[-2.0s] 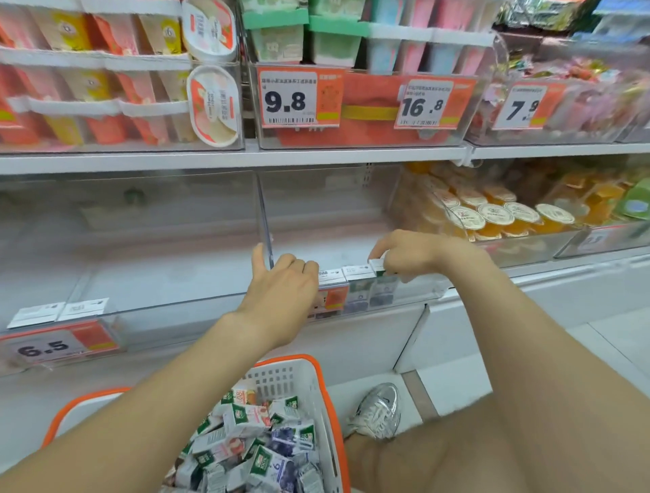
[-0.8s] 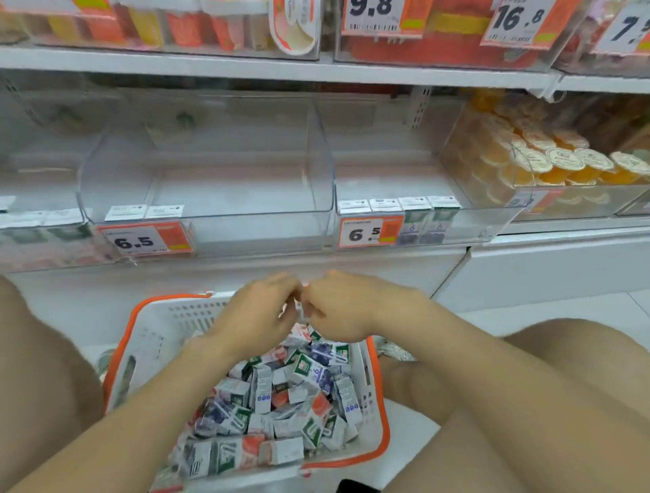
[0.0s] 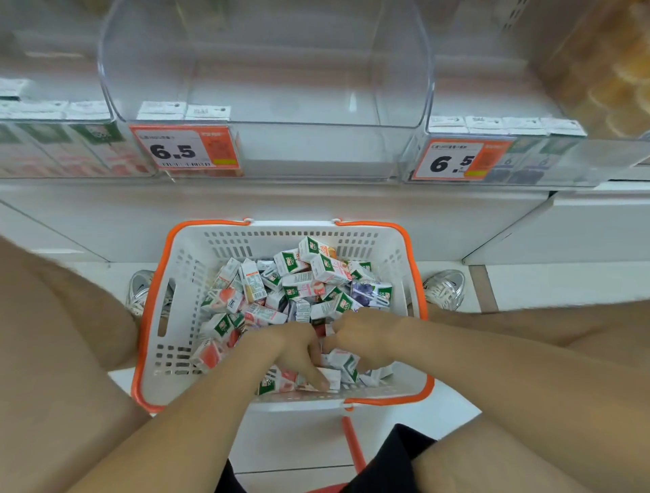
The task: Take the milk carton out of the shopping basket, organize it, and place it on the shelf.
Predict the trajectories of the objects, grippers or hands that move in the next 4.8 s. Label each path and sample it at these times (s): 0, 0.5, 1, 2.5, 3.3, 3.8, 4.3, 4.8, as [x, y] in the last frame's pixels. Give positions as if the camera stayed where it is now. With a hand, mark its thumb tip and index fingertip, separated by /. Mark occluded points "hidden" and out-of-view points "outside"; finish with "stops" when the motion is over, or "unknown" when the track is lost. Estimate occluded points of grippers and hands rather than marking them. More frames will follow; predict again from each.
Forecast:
pink peach drink carton: hidden hidden [330, 237] [301, 39] [312, 101] [302, 74] outside outside
orange fruit drink carton: hidden [307, 362] [309, 318] [248, 55] [261, 137] [255, 134] [239, 131] [239, 131]
left hand: [330, 388]/[311, 375] [282, 340]/[304, 337] [319, 315]/[312, 294] [266, 26]/[248, 43] [280, 157]/[280, 123] [274, 164]/[260, 123] [147, 57]/outside [5, 157]/outside
right hand: [358, 367]/[328, 345] [352, 365]/[334, 339] [323, 204]/[307, 207] [274, 31]/[306, 40] [298, 96]/[305, 79] [293, 54]/[294, 38] outside outside

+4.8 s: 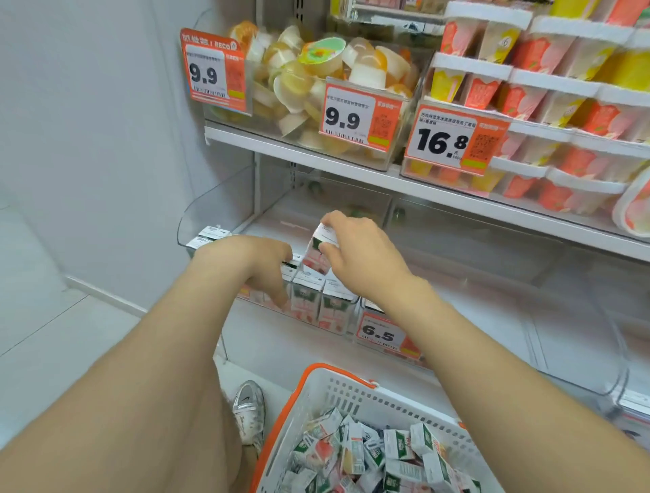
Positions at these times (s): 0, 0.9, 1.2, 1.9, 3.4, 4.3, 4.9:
pink peach drink carton: [320, 252] [317, 269] stops
purple grape drink carton: hidden hidden hidden hidden hidden [532, 466] outside
purple grape drink carton: hidden hidden hidden hidden hidden [460, 433] [642, 408]
left hand: [286, 309]/[289, 256] [375, 292]/[375, 281] [412, 320]/[427, 300] [422, 332]/[426, 314] outside [516, 427]/[501, 432] outside
right hand: [325, 243]/[329, 226] [456, 292]/[438, 297] [451, 321]/[448, 338] [461, 313]/[472, 338] outside [539, 436]/[522, 421] outside

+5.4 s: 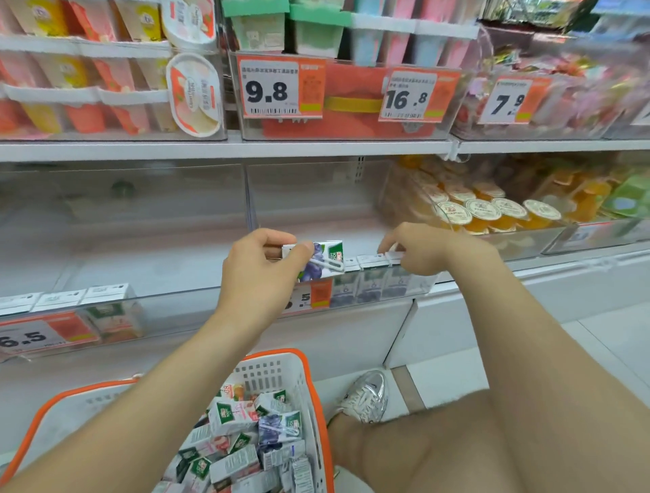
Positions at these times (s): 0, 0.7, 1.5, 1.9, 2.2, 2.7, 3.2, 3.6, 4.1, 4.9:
purple grape drink carton: [315, 260] [354, 222] [424, 270] [421, 281] [423, 271] stops
orange fruit drink carton: hidden hidden hidden hidden hidden hidden hidden hidden [180, 418] outside
pink peach drink carton: [234, 416] [234, 416] [234, 416] [234, 416] [234, 416] [234, 416] [223, 418] [241, 417] [204, 416] outside
left hand: [306, 238]/[298, 238] [315, 201]/[334, 234] [334, 273]/[351, 252] [333, 277]/[342, 261] [274, 330]/[285, 330] [193, 489]/[208, 483] [174, 454]/[182, 422] [183, 431]/[174, 409] [151, 445]/[171, 402] outside
right hand: [412, 255]/[381, 251] [379, 216]/[366, 205] [418, 244]/[432, 242] [420, 254]/[410, 250] [323, 353]/[334, 362] [270, 432]/[263, 443] [249, 434]/[203, 424] [231, 435]/[225, 402] [153, 407]/[191, 373] outside

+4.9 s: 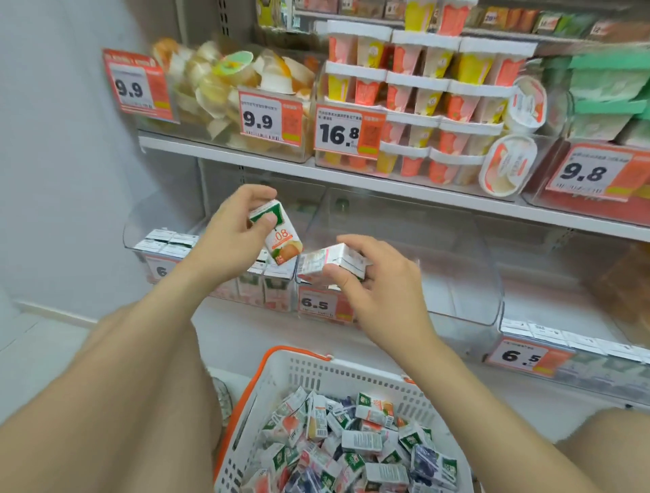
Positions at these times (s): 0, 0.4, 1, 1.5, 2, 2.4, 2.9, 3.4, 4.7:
orange fruit drink carton: [276, 232] [240, 225] [254, 227] [351, 245] [412, 269] [396, 314] stops
pink peach drink carton: [331, 264] [278, 242] [277, 261] stops
left hand: [269, 216]/[277, 195] [240, 230]/[242, 196] [247, 226]/[258, 196] [351, 230]/[354, 215] [359, 296]/[373, 280] [356, 297]/[373, 282] [347, 347]/[354, 346] outside [322, 414]/[316, 398]
right hand: [329, 264]/[337, 240] [280, 235]/[282, 221] [292, 256]/[290, 258] [349, 245]/[352, 199] [411, 266]/[412, 249] [406, 298]/[402, 309] [385, 354]/[390, 366] [380, 467]/[384, 479] [338, 445]/[343, 431]

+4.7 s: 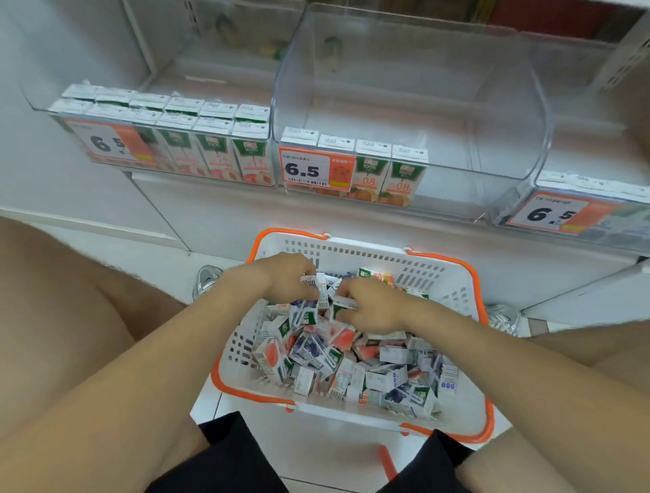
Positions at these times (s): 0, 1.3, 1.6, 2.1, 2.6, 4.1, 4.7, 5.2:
pink peach drink carton: [343, 308] [133, 12] [91, 53] [69, 40] [35, 19] hidden hidden hidden
purple grape drink carton: [321, 287] [54, 19] [43, 39] [65, 28] [235, 44] [584, 131] [547, 163] [547, 166]
left hand: [321, 289]/[314, 274] [23, 21]/[51, 55] [29, 60]/[10, 46] [45, 44]/[40, 47] [243, 30]/[225, 50] [543, 159]/[551, 112] [549, 160]/[557, 112] [549, 160]/[558, 108]
right hand: [339, 314]/[343, 302] [179, 35]/[180, 15] [116, 57]/[126, 70] [141, 49]/[98, 20] [254, 24]/[242, 19] [562, 122]/[580, 88] [534, 160]/[531, 138] [592, 172]/[544, 174]

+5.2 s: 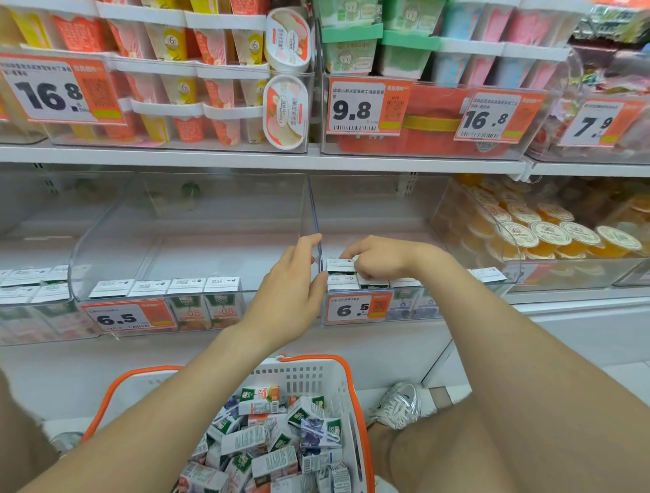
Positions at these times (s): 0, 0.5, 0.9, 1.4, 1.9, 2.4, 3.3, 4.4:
purple grape drink carton: hidden hidden hidden hidden hidden [258, 479] [291, 383] [367, 269]
purple grape drink carton: hidden hidden hidden hidden hidden hidden [257, 400] [331, 259]
left hand: [324, 270]/[318, 233] [324, 270]/[319, 231] [273, 358]/[274, 359] [224, 457]/[232, 429] outside outside [251, 387]/[269, 363] [330, 256]/[320, 231]
right hand: [370, 269]/[346, 274] [346, 250]/[352, 264] [285, 366]/[300, 383] [308, 432]/[311, 439] outside [258, 487]/[264, 457] [278, 353]/[288, 365] [375, 259]/[351, 261]

